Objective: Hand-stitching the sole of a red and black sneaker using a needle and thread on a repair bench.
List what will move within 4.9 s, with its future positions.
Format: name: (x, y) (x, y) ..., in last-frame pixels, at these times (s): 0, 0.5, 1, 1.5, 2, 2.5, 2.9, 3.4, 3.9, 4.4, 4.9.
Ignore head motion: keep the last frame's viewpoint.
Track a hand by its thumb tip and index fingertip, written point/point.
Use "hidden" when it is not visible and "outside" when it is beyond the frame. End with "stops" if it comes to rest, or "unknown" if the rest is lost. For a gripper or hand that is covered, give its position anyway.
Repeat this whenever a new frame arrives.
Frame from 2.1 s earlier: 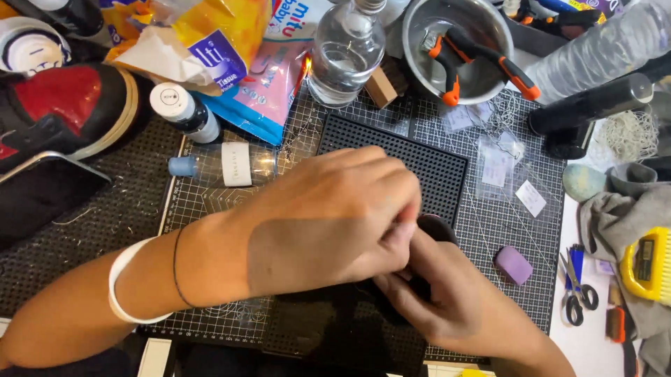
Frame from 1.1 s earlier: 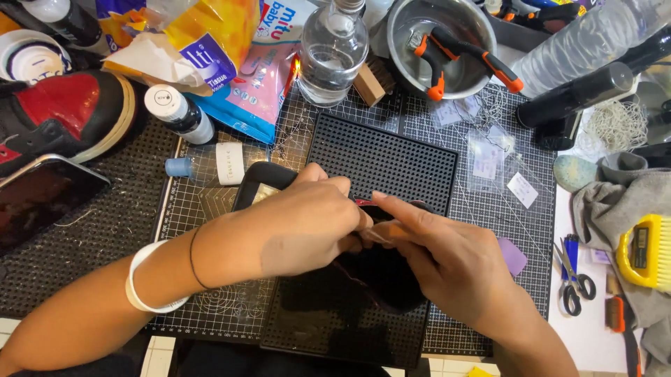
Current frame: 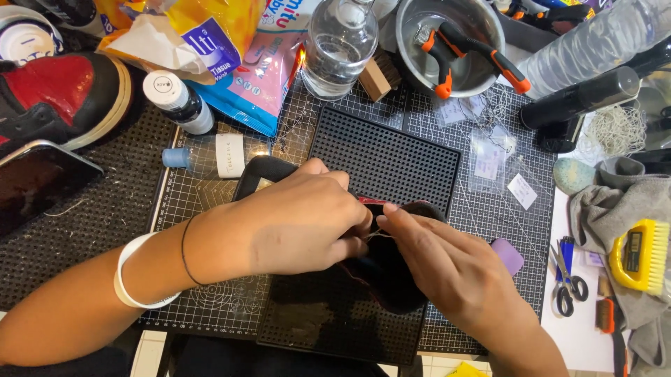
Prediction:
red and black sneaker: (354, 236) (354, 238) (354, 244) (361, 240) (356, 230) (359, 229) (347, 238) (341, 249) (343, 249) (348, 249) (347, 254)
white stitching thread: (377, 234) (376, 228) (377, 236) (374, 264) (388, 246) (366, 226) (367, 244) hidden hidden hidden hidden
left hand: (364, 248)/(343, 247) (370, 217)/(364, 223) (370, 229)/(356, 236) (330, 200)/(329, 239) (382, 258)/(352, 252) (365, 199)/(369, 228) (357, 231)/(330, 238) (327, 245)/(322, 257) (335, 238)/(336, 260) (330, 233)/(334, 253) (325, 243)/(331, 260)
right hand: (393, 245)/(392, 211) (400, 252)/(389, 230) (389, 249)/(386, 237) (425, 272)/(411, 283) (430, 242)/(398, 245) (398, 267)/(372, 249) (382, 266)/(384, 266) (375, 274)/(358, 251) (383, 279)/(361, 266) (380, 286)/(365, 275) (396, 288)/(373, 272)

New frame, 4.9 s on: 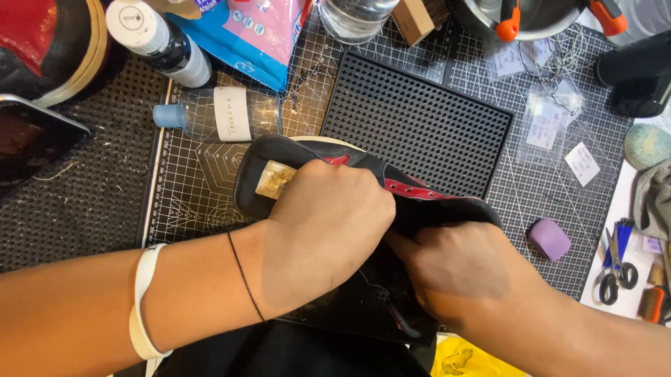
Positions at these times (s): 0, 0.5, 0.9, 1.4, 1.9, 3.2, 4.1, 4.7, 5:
red and black sneaker: (372, 228) (372, 229) (374, 228) (380, 217) (380, 217) (380, 217) (380, 217) (380, 217) (373, 209)
white stitching thread: hidden hidden hidden (400, 238) (433, 220) (415, 220) (433, 195) (444, 181) (389, 209)
left hand: (347, 216)/(354, 235) (347, 217)/(353, 235) (349, 215)/(352, 238) (359, 218)/(413, 201) (401, 211)/(423, 206) (392, 265)/(441, 253) (434, 195)/(468, 182) (426, 191)/(458, 161) (357, 204)/(411, 166)
right hand: (427, 269)/(401, 250) (433, 266)/(405, 249) (426, 264)/(425, 268) (458, 248)/(429, 235) (470, 231)/(468, 224) (424, 226)/(424, 225) (412, 224)/(421, 231) (406, 228)/(406, 234) (400, 232)/(396, 228)

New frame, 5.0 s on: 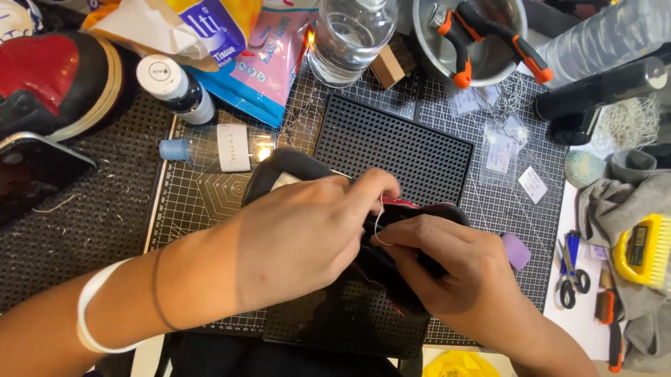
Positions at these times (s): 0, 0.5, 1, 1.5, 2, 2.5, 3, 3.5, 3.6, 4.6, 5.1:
white stitching thread: (377, 226) (371, 233) (375, 231) (378, 230) (373, 225) (377, 229) (378, 234) (382, 240) (381, 240) (388, 224) (393, 191)
left hand: (350, 223)/(393, 190) (361, 244)/(383, 211) (366, 242)/(396, 206) (366, 241)/(398, 191) (359, 247)/(390, 190) (358, 250)/(386, 197) (379, 253)/(379, 215) (380, 245)/(404, 203) (383, 245)/(404, 204) (368, 231)/(401, 191) (370, 217)/(397, 178)
right hand: (388, 245)/(384, 242) (393, 245)/(380, 238) (385, 251)/(376, 247) (387, 248)/(377, 247) (389, 243)/(380, 235) (392, 244)/(386, 234) (386, 245)/(381, 240) (390, 246)/(381, 239) (392, 245)/(381, 238) (402, 242)/(385, 228) (432, 218)/(401, 220)

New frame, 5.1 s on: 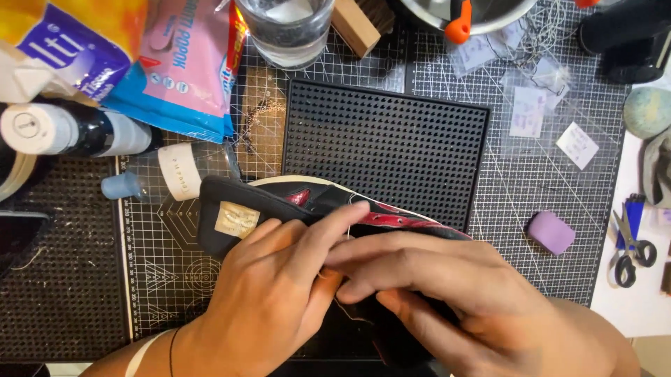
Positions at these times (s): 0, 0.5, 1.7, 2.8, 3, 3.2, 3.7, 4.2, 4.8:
red and black sneaker: (341, 262) (341, 268) (347, 263) (353, 240) (346, 255) (341, 251) (341, 251) (340, 260) (336, 258)
white stitching thread: (349, 232) (338, 263) hidden hidden (367, 312) (331, 290) (338, 305) (343, 318) (353, 284)
left hand: (336, 253)/(361, 205) (333, 270)/(353, 213) (312, 249)/(310, 266) (331, 261)/(318, 266) (338, 298)/(329, 288) (296, 296)/(319, 258) (315, 376)/(331, 361) (319, 286)/(336, 264) (342, 290)/(366, 252)
right hand: (392, 290)/(346, 298) (356, 337)/(333, 325) (404, 309)/(351, 263) (429, 333)/(364, 293) (418, 309)/(385, 291) (385, 293)/(374, 284) (367, 282)/(364, 267) (364, 316)/(343, 277) (376, 302)/(358, 275)

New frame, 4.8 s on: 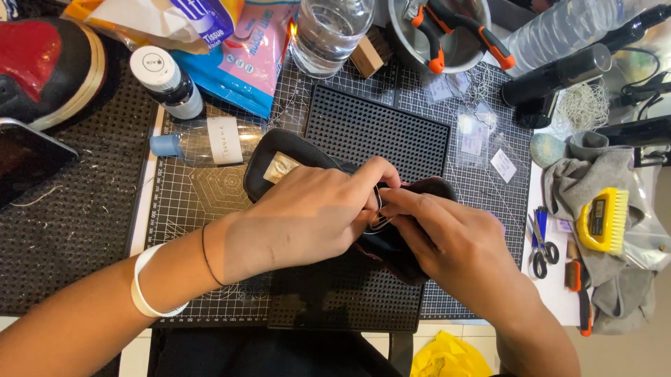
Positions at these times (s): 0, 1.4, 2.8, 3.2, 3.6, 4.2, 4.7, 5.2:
red and black sneaker: (352, 209) (369, 205) (349, 232) (352, 229) (354, 230) (361, 228) (354, 227) (362, 229)
white stitching thread: (379, 209) (389, 226) hidden hidden hidden hidden (359, 233) hidden
left hand: (367, 218)/(388, 188) (345, 181)/(342, 208) (340, 222)/(339, 234) (325, 220)/(333, 227) (336, 227)/(331, 216) (342, 221)/(331, 224) (331, 228)/(333, 227) (356, 228)/(333, 234)
right hand: (396, 220)/(388, 194) (442, 248)/(440, 248) (398, 261)/(380, 255) (391, 263)/(380, 257) (399, 258)/(395, 266) (403, 252)/(365, 236) (398, 252)/(401, 266) (413, 254)/(412, 268)

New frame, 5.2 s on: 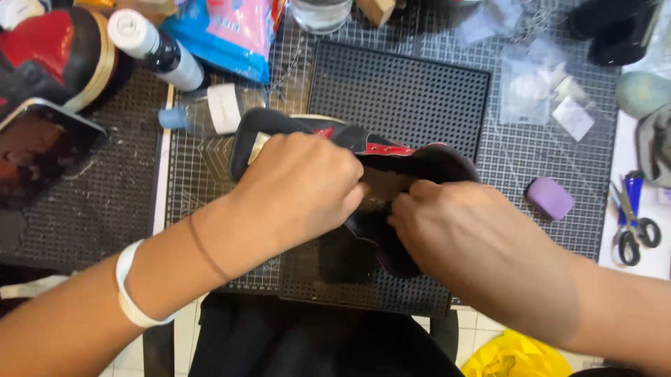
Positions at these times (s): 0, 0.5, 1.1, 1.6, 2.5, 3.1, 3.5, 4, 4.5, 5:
red and black sneaker: (362, 188) (361, 154) (364, 192) (363, 197) (367, 191) (389, 176) stops
white stitching thread: hidden hidden hidden hidden hidden (471, 138) (453, 132) (429, 124) (436, 113) (442, 101)
left hand: (355, 188)/(328, 195) (376, 173)/(330, 175) (352, 210)/(343, 218) (346, 217)/(336, 235) (346, 190)/(341, 205) (410, 163)/(430, 178) (422, 130)/(406, 116) (402, 159)/(401, 141) (429, 157)/(436, 144) (448, 110)/(427, 116)
right hand: (424, 217)/(421, 234) (391, 154)/(395, 187) (406, 211)/(407, 223) (422, 226)/(419, 236) (407, 225)/(393, 214) (505, 143)/(462, 103) (423, 141)/(423, 126) (488, 95)/(455, 127) (526, 66)/(493, 76) outside

